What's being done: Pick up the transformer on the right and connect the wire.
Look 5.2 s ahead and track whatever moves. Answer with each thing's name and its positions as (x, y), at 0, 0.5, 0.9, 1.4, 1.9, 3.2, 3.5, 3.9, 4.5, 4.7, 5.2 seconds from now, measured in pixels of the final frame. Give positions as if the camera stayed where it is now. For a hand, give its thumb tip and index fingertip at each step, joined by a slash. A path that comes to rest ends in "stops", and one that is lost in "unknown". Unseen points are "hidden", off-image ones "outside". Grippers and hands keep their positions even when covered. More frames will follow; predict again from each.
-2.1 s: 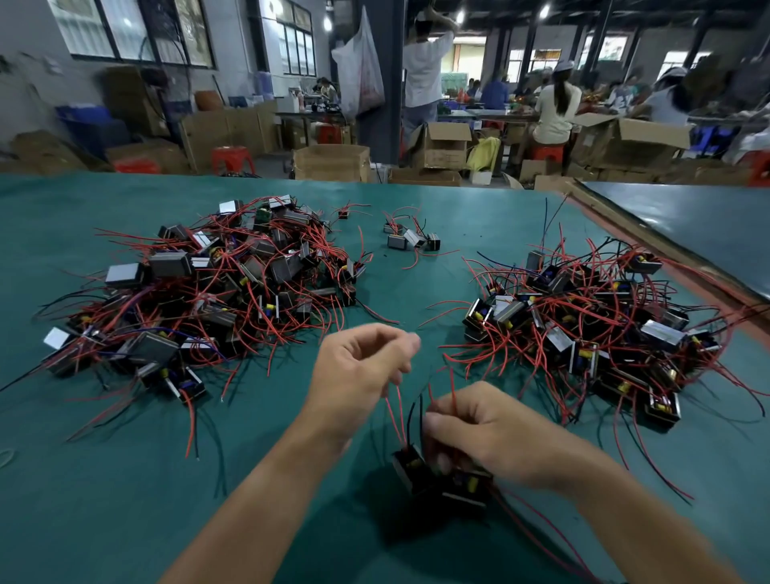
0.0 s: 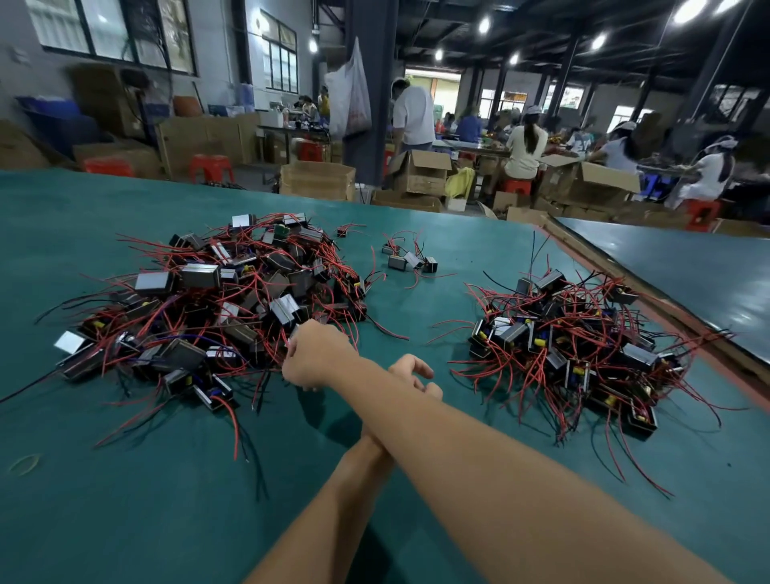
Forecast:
black transformer with red and black wires: hidden hidden hidden (420, 395) hidden (412, 405) (412, 405) (414, 403) (416, 400) (409, 401) (416, 411)
black transformer with red and black wires: (284, 309) (278, 307) (348, 253) (451, 362) (477, 364) (471, 410) stops
right hand: (295, 361)/(306, 372) (270, 323)/(290, 307) (337, 259)/(334, 277) (432, 368)/(436, 383) (467, 357)/(478, 383) (458, 383)/(450, 362) (459, 379)/(452, 365) (433, 418)/(410, 394) (423, 410)/(419, 404) (415, 405)/(421, 410) (429, 397)/(439, 407)

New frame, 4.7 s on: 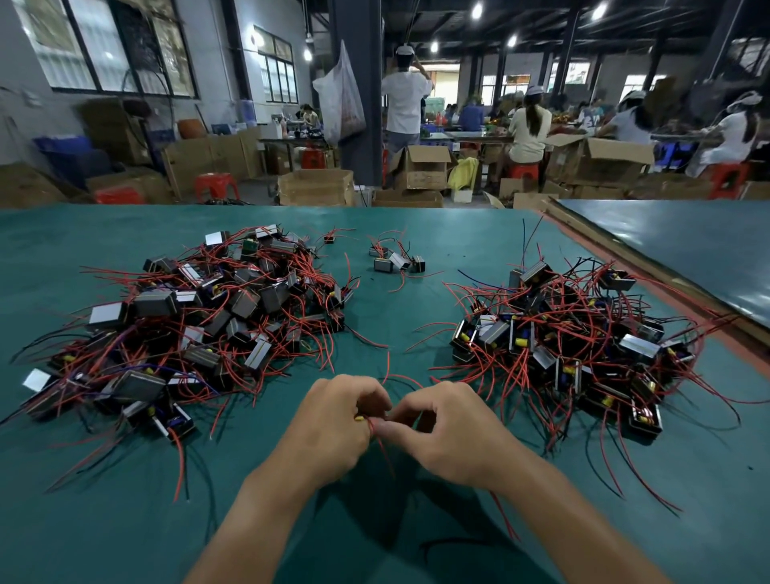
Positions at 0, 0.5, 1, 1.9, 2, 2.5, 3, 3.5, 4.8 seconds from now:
black transformer with red and black wires: (362, 421) (372, 431) (368, 427) (380, 437) (381, 437) (386, 440) (391, 444) (386, 433) hidden
black transformer with red and black wires: (439, 424) (439, 424) (439, 424) (439, 424) (439, 424) (439, 424) (439, 424) (439, 424) (448, 439)
left hand: (371, 427)/(389, 415) (349, 406)/(385, 390) (340, 358)/(326, 375) (357, 389)/(348, 415) (353, 384)/(346, 409) (403, 392)/(409, 393) (394, 408)/(387, 403) (404, 435)/(421, 425) (362, 408)/(385, 391)
right hand: (375, 424)/(386, 427) (396, 412)/(409, 422) (397, 416)/(420, 436) (395, 427)/(451, 444) (396, 427)/(448, 443) (395, 437)/(432, 445) (419, 443)/(445, 457) (439, 384)/(433, 391) (429, 387)/(436, 402)

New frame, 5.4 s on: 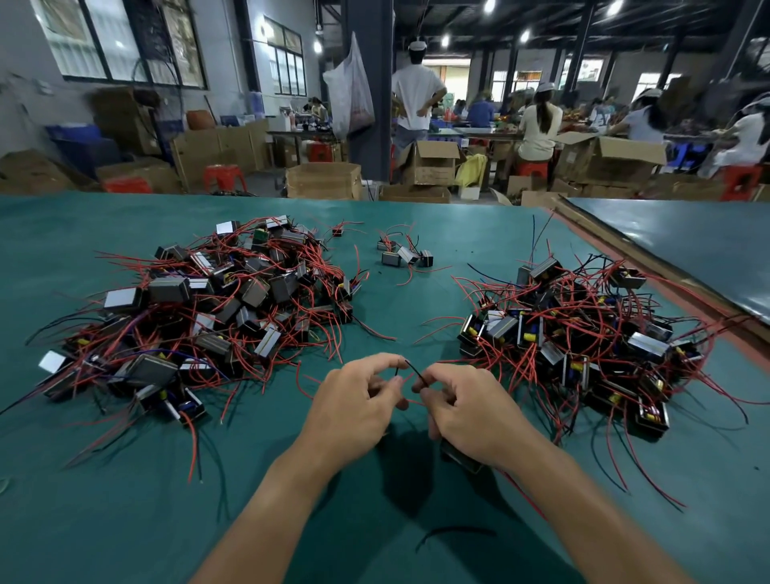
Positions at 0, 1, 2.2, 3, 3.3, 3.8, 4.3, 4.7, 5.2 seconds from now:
black transformer with red and black wires: hidden (391, 432) (394, 436) (395, 439) (391, 445) (391, 444) (394, 449) (396, 452) (395, 456)
black transformer with red and black wires: (462, 455) (468, 458) (470, 456) (473, 462) (474, 465) (474, 466) (474, 472) stops
left hand: (400, 376)/(413, 366) (407, 371)/(414, 395) (415, 376)/(421, 397) (424, 383)/(419, 416) (423, 384)/(414, 420) (427, 382)/(419, 413) (420, 389)/(417, 416) (421, 397)/(414, 417) (421, 399)/(422, 420)
right hand: (424, 390)/(417, 398) (418, 384)/(421, 395) (420, 382)/(415, 384) (422, 377)/(414, 382) (423, 378)/(414, 381) (423, 382)/(419, 390) (425, 382)/(430, 390) (424, 388)/(429, 397) (428, 390)/(431, 399)

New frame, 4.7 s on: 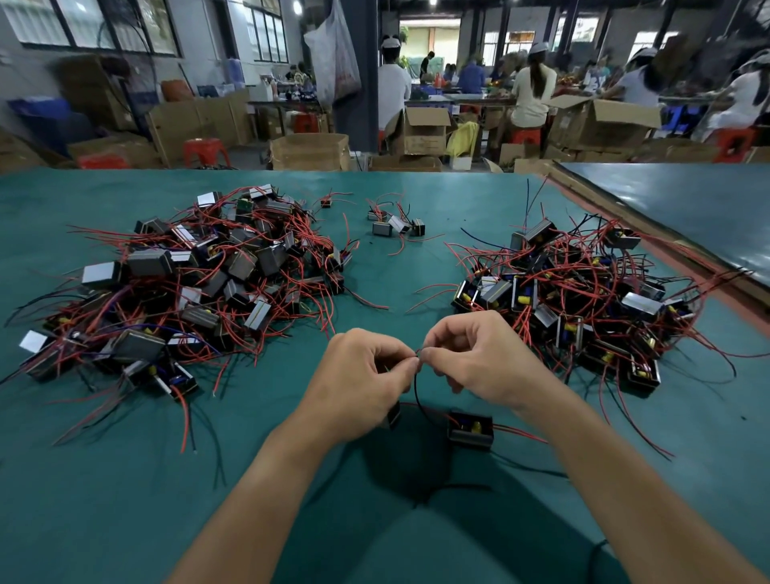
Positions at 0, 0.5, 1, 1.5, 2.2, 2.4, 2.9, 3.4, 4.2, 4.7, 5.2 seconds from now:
black transformer with red and black wires: (470, 430) (472, 431) (471, 433) (472, 433) (471, 433) (471, 433) (473, 432) (473, 433) (475, 431) (487, 443) (478, 439)
left hand: (416, 361)/(410, 381) (417, 363)/(417, 383) (409, 361)/(416, 382) (415, 363)/(427, 378) (413, 367)/(420, 384) (413, 364)/(417, 382) (420, 363)/(431, 375) (410, 370)/(418, 391) (427, 355)/(421, 370) (418, 371)/(418, 391) (419, 362)/(417, 371)

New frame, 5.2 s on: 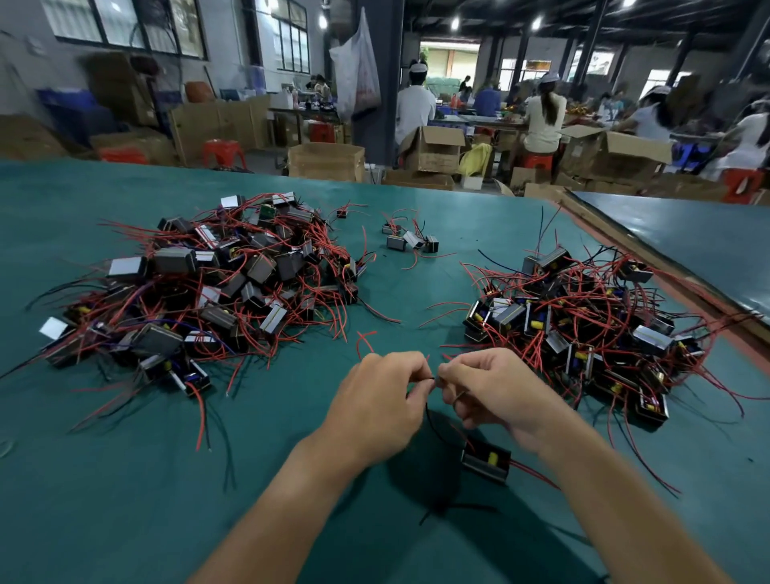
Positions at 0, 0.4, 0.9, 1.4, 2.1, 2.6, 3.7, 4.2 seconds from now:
smaller heap of wired transformers: (576, 331) (576, 331) (576, 331) (576, 331) (617, 322) (630, 337) stops
left hand: (432, 378)/(429, 387) (434, 377)/(428, 384) (417, 380)/(422, 394) (420, 375)/(422, 388) (416, 375)/(414, 386) (416, 374)/(422, 386) (426, 360)/(433, 380) (432, 373)/(422, 371)
right hand: (436, 368)/(440, 390) (434, 383)/(440, 391) (429, 369)/(433, 380) (440, 306)/(434, 300) (540, 318)/(537, 312) (428, 363)/(428, 377) (464, 380)/(452, 349) (454, 357)/(456, 362)

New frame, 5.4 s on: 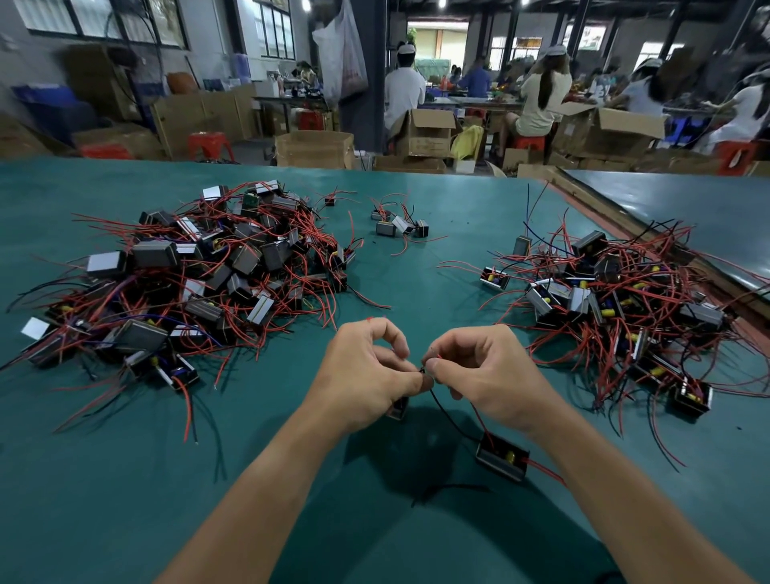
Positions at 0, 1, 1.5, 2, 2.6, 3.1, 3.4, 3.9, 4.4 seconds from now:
black transformer with red and black wires: (502, 458) (505, 459) (504, 458) (502, 456) (504, 450) (501, 446) (511, 459) (522, 469) (520, 468)
left hand: (432, 380)/(401, 359) (427, 373)/(430, 377) (425, 374)/(425, 380) (424, 373)/(424, 377) (434, 355)/(432, 371) (428, 361)/(421, 381) (430, 334)/(431, 359) (427, 354)/(430, 357) (431, 373)/(432, 371)
right hand: (426, 362)/(425, 371) (430, 366)/(437, 368) (428, 367)/(440, 374) (427, 368)/(433, 372) (454, 331)/(453, 344) (452, 331)/(450, 343) (438, 340)/(446, 363) (431, 363)/(434, 377) (434, 401)/(428, 392)

